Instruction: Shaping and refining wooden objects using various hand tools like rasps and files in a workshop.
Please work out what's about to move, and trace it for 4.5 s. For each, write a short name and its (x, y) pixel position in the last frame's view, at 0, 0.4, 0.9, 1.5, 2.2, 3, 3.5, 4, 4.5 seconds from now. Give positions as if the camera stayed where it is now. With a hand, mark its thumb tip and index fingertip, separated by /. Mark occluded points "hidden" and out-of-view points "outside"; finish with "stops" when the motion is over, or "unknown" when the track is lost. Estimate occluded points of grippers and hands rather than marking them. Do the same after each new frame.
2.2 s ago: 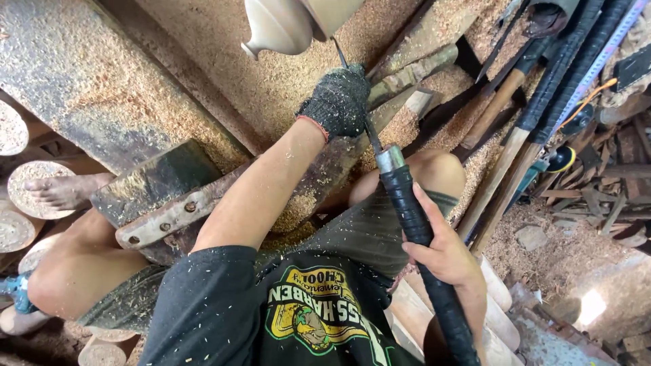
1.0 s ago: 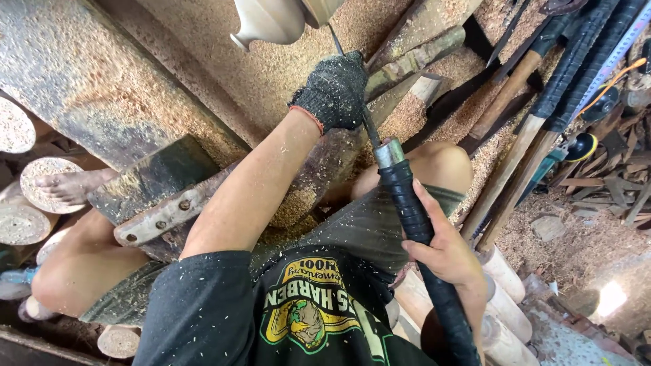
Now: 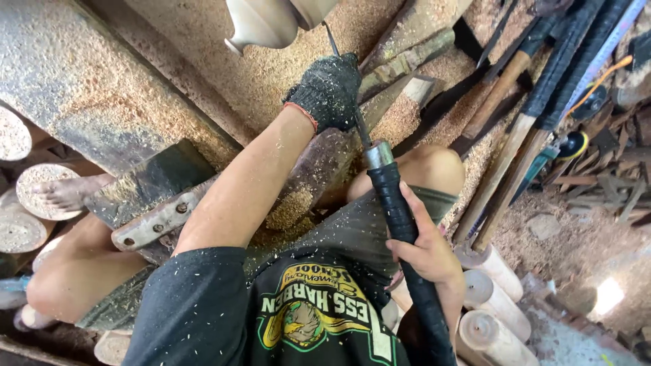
black-wrapped turning chisel with flat hooked blade: (394, 201) (407, 197) (419, 191) (399, 203) (401, 205) (426, 193) (404, 194) (416, 191) (427, 182)
right hand: (390, 247)/(402, 183) (408, 248)/(415, 181) (428, 241)/(427, 175) (397, 252)/(409, 186) (400, 255)/(413, 189) (433, 241)/(434, 171) (403, 249)/(417, 180) (424, 246)/(430, 174) (442, 232)/(442, 165)

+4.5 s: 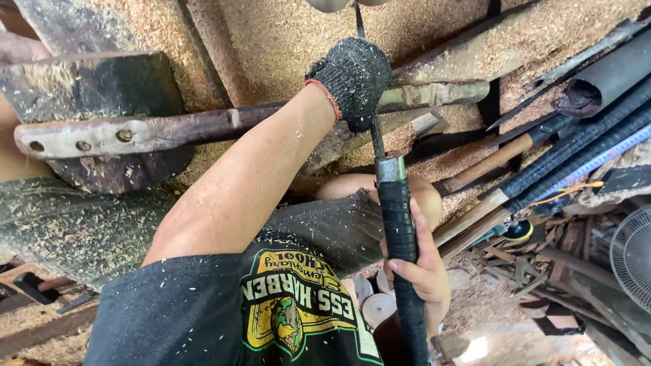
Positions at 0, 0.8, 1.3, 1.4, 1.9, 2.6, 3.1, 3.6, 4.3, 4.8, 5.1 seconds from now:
black-wrapped turning chisel with flat hooked blade: (397, 213) (374, 221) (362, 222) (362, 222) (385, 219) (389, 217) (374, 224) (359, 223) (387, 215) (396, 212) (394, 212)
left hand: (351, 116)/(349, 96) (352, 118)/(362, 86) (347, 126)/(353, 98) (348, 128)/(353, 100) (358, 125)/(358, 94) (356, 126)/(356, 102) (352, 132)/(355, 105) (347, 133)/(353, 103) (356, 126)/(357, 98) stops
right hand: (393, 266)/(414, 202) (360, 276)/(390, 211) (338, 271)/(376, 213) (341, 271)/(379, 213) (370, 270)/(397, 211) (377, 265)/(402, 207) (353, 275)/(387, 215) (335, 270)/(374, 216) (381, 268)/(403, 205) (391, 261)/(409, 199) (389, 260)/(407, 198)

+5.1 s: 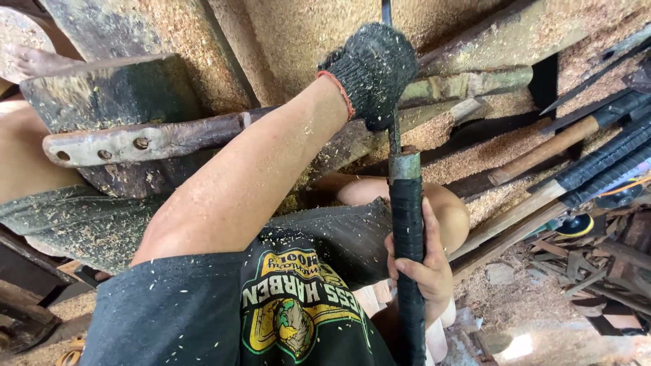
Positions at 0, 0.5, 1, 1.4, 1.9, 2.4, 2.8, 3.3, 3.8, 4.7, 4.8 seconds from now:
black-wrapped turning chisel with flat hooked blade: (408, 212) (402, 219) (384, 227) (368, 220) (398, 222) (406, 218) (433, 257) (425, 234) (409, 200) (396, 204) (398, 203)
notched wooden tool-rest bar with holes: (288, 117) (288, 117) (288, 117) (288, 117) (288, 117) (288, 117) (278, 113) (301, 112) (299, 121) stops
left hand: (369, 114)/(371, 85) (370, 123)/(370, 92) (361, 130)/(367, 99) (352, 129)/(360, 103) (360, 124)/(365, 99) (370, 115)/(373, 92) (241, 153)/(216, 125) (315, 135)/(317, 97) (381, 95)/(377, 76) (376, 107)/(375, 81) (375, 108)/(374, 81)
right hand: (399, 264)/(424, 197) (386, 275)/(418, 210) (356, 278)/(401, 221) (340, 267)/(388, 213) (378, 277)/(413, 211) (398, 270)/(420, 206) (444, 302)/(443, 252) (426, 284)/(439, 227) (400, 258)/(422, 185) (377, 257)/(411, 194) (381, 256)/(413, 191)

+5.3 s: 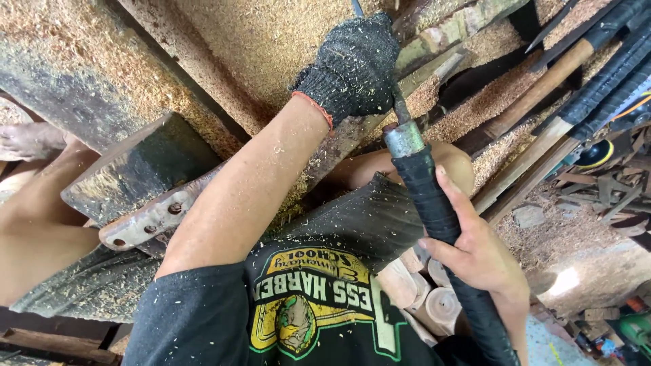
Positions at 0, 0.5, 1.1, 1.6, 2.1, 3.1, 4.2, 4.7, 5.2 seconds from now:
black-wrapped turning chisel with flat hooked blade: (427, 188) (409, 195) (421, 183) (433, 180) (425, 186) (422, 181) (418, 185) (421, 181) (434, 179)
left hand: (382, 94)/(375, 67) (377, 96)/(374, 72) (374, 90)/(368, 68) (376, 81)/(370, 69) (377, 81)/(375, 66) (374, 79)/(373, 61) (374, 83)/(371, 65) (374, 82)/(369, 63) (377, 67)/(371, 56)
right hand: (422, 245)/(440, 171) (396, 248)/(422, 181) (423, 244)/(437, 166) (444, 242)/(450, 159) (433, 247)/(445, 164) (434, 243)/(446, 162) (430, 248)/(442, 168) (435, 243)/(444, 161) (460, 236)/(454, 151)

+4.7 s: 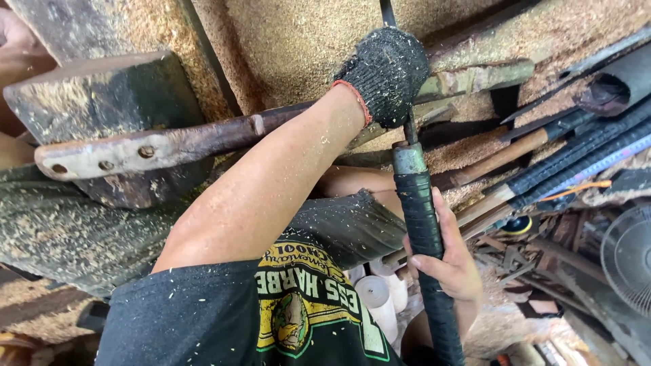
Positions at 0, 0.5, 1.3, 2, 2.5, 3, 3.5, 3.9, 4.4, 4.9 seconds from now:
black-wrapped turning chisel with flat hooked blade: (419, 206) (430, 207) outside (624, 137) (577, 145) stops
black-wrapped turning chisel with round shaft and wedge: (570, 155) (570, 155) (570, 155) (570, 155) outside outside (460, 273) (447, 215) (415, 188) (423, 169)
notched wooden tool-rest bar with holes: (285, 117) (285, 117) (285, 117) (285, 117) (285, 117) (324, 94) (313, 77) (314, 51) stops
left hand: (390, 104)/(391, 85) (395, 91)/(394, 79) outside outside outside (338, 125)/(352, 51) (294, 107)/(319, 55) (391, 59)/(422, 42) (388, 74)/(391, 43) (385, 66)/(383, 44)
right hand: (412, 264)/(433, 192) (438, 262)/(444, 185) outside (531, 159)/(553, 155) (595, 137)/(584, 138) (628, 324)/(636, 285) (417, 264)/(426, 210) (410, 233)/(418, 178) (376, 225)/(406, 165) (396, 216)/(412, 152)

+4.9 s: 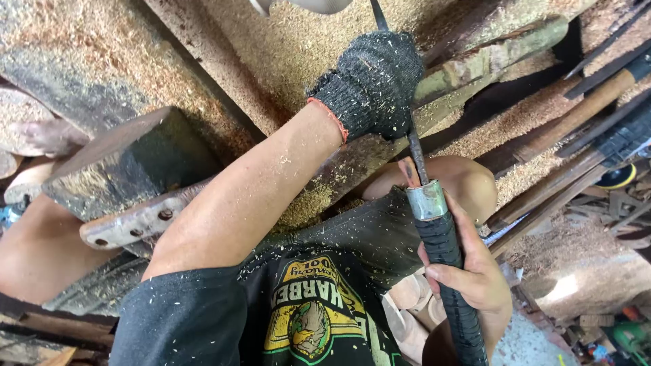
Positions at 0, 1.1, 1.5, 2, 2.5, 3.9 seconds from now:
black-wrapped turning chisel with round shaft and wedge: (441, 249) (444, 246) (442, 248) (429, 255) (407, 261) (464, 257)
left hand: (394, 115)/(388, 93) (331, 152)/(325, 138) (328, 156)/(323, 142) (393, 126)/(391, 105) (397, 119)/(395, 97) unknown
right hand: (429, 273)/(440, 194) (440, 264)/(433, 185) (443, 266)/(439, 186) (428, 277)/(446, 200) (428, 279)/(448, 202) (462, 260)/(465, 185)

